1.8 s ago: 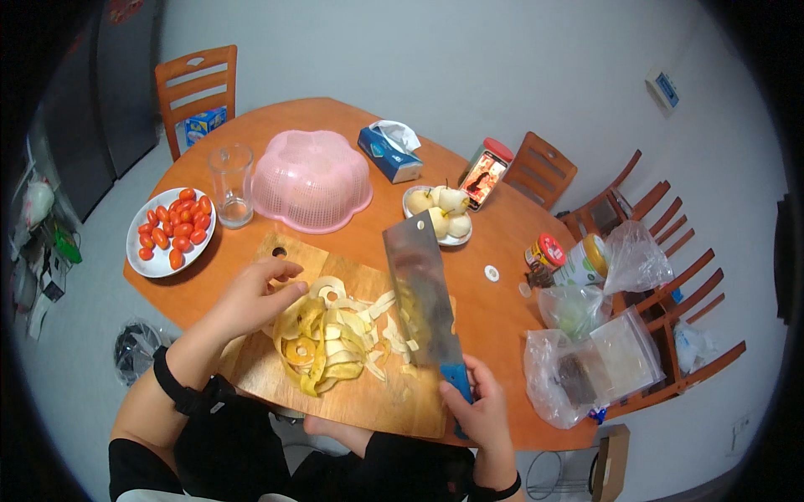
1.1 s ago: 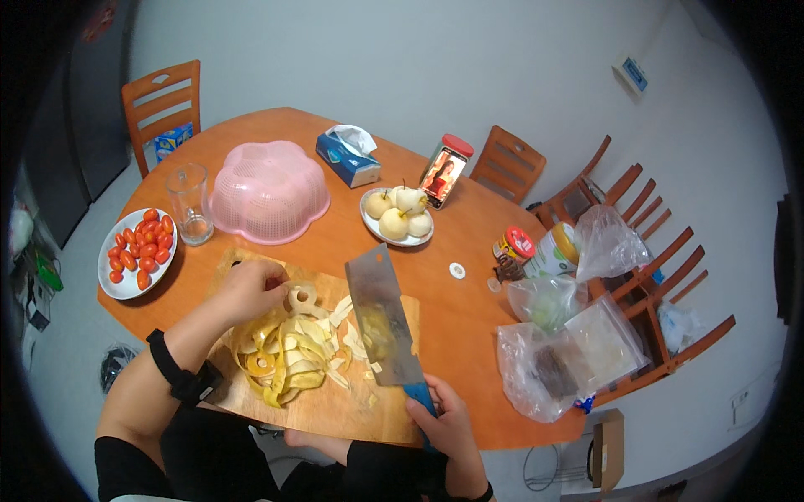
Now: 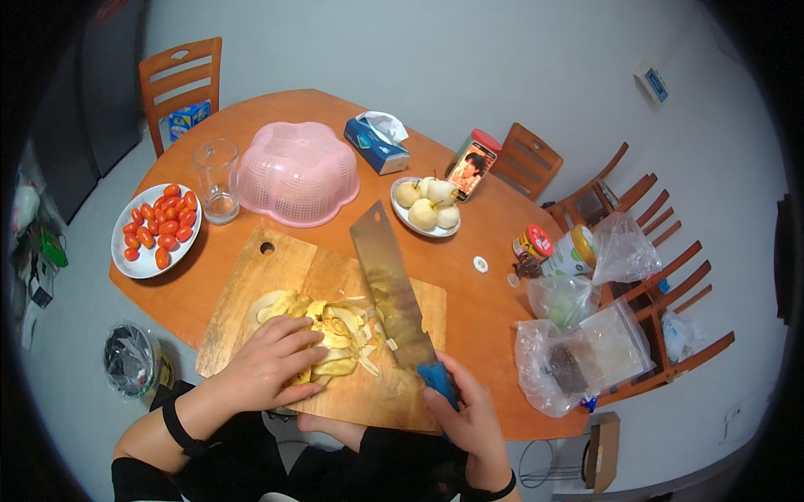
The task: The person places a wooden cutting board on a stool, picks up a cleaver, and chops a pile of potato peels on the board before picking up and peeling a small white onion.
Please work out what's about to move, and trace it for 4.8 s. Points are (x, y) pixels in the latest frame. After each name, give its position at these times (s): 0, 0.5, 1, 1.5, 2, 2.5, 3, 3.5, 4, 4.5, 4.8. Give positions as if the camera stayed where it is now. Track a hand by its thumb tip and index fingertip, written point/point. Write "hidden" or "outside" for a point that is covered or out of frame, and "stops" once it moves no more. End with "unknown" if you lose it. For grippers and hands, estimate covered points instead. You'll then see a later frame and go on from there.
cleaver with blue handle: (394, 301) (377, 316) (373, 313) (402, 295) (385, 299) (363, 311) (360, 307) stops
left hand: (318, 389)/(322, 354) (325, 384)/(329, 344) (342, 346)/(341, 307) (333, 386)/(328, 335) (329, 383)/(335, 343) (330, 381)/(335, 344) (328, 382)/(327, 344) (323, 382)/(322, 347) (314, 373)/(316, 337) (197, 364)/(197, 342) (163, 402)/(165, 382)
right hand: (424, 392)/(432, 354) (404, 386)/(412, 350) (396, 391)/(406, 353) (423, 397)/(435, 354) (409, 394)/(424, 350) (396, 387)/(409, 345) (383, 385)/(396, 343) (380, 387)/(401, 340) (379, 386)/(394, 345) (380, 379)/(393, 342) (378, 369)/(395, 333)

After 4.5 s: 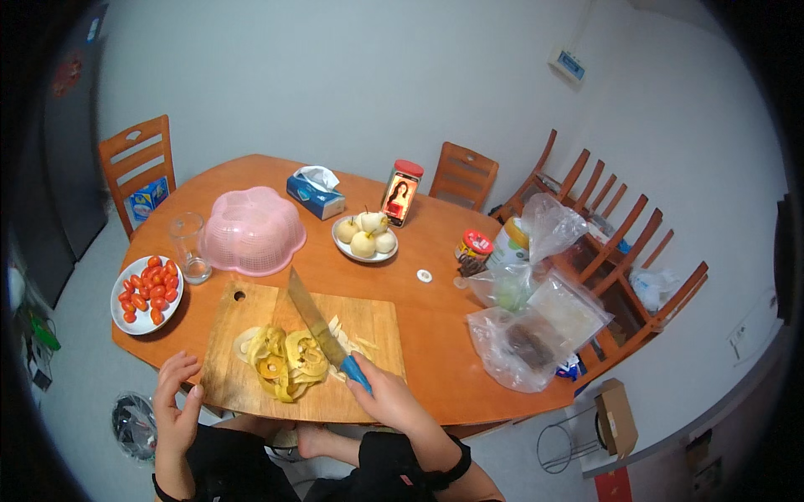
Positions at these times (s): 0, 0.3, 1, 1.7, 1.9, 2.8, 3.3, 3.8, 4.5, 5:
cleaver with blue handle: (320, 326) (322, 326) (338, 315) (350, 323) (344, 324) (332, 302) (336, 323) (332, 317) (325, 322) (313, 329)
left hand: (199, 390)/(197, 373) (175, 424)/(175, 408) (142, 485)/(143, 470) outside/(153, 493) (150, 500)/(151, 486) (277, 358)/(275, 338) (266, 353)/(264, 332) (314, 389)/(310, 371) stops
right hand: (350, 384)/(356, 353) (348, 376)/(357, 345) (353, 366)/(365, 338) (363, 373)/(369, 349) (362, 372)/(365, 349) (370, 369)/(374, 333) (381, 384)/(380, 352) (375, 379)/(373, 340) (366, 386)/(364, 344) (358, 393)/(351, 346)

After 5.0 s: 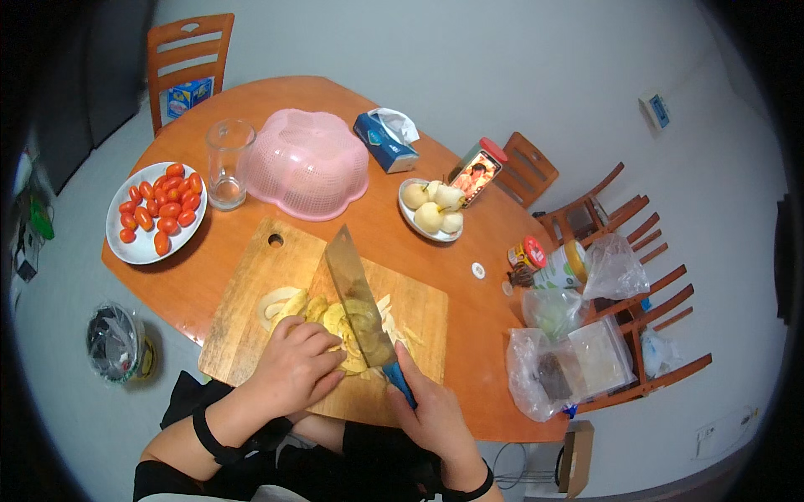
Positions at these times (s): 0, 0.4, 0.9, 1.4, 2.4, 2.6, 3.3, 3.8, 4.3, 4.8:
cleaver with blue handle: (362, 310) (370, 310) (371, 315) (375, 306) (365, 315) (372, 305) (375, 308) (379, 310) (364, 312) (369, 310)
right hand: (395, 397)/(405, 343) (403, 400)/(416, 344) (402, 398)/(412, 349) (400, 403)/(411, 349) (394, 395)/(408, 345) (401, 396)/(417, 346) (399, 393)/(411, 346) (406, 398)/(420, 350) (393, 394)/(405, 345) (393, 401)/(402, 353)

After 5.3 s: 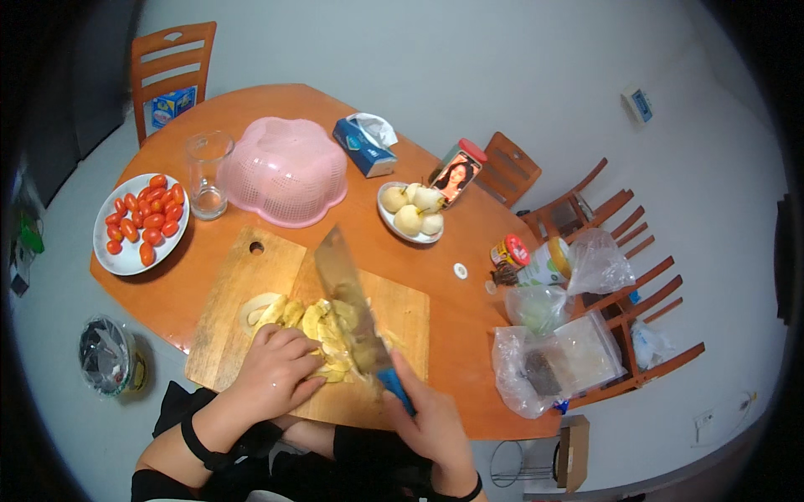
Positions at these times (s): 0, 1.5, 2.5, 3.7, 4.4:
pile of yellow peels: (303, 331) (305, 332) (319, 358) (317, 336) (305, 331)
left hand: (321, 382)/(319, 367) (321, 383)/(317, 367) (330, 362)/(332, 334) (331, 391)/(334, 370) (323, 389)/(325, 371)
right hand: (388, 401)/(397, 347) (386, 395)/(397, 349) (375, 392)/(387, 350) (375, 406)/(389, 359) (369, 404)/(380, 355)

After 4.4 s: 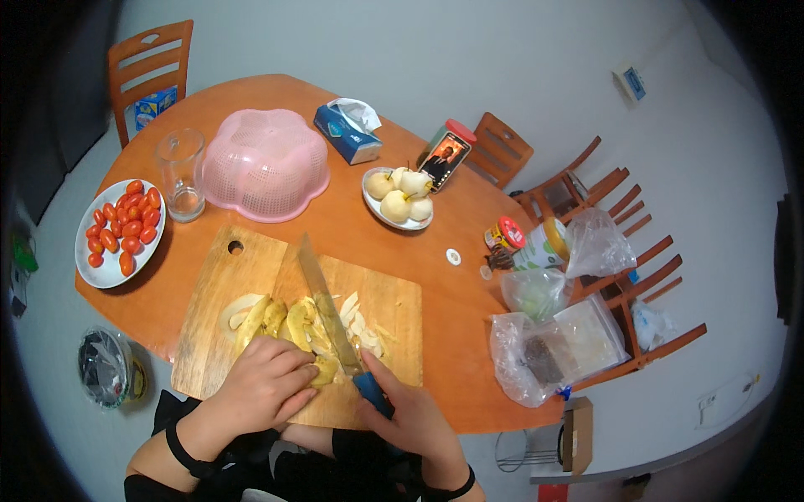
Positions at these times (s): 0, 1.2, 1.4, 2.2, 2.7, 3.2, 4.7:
pile of yellow peels: (288, 333) (288, 334) (288, 338) (273, 368) stops
left hand: (311, 392)/(312, 374) (310, 389)/(311, 370) (310, 388)/(308, 373) (367, 466)/(330, 463) unknown

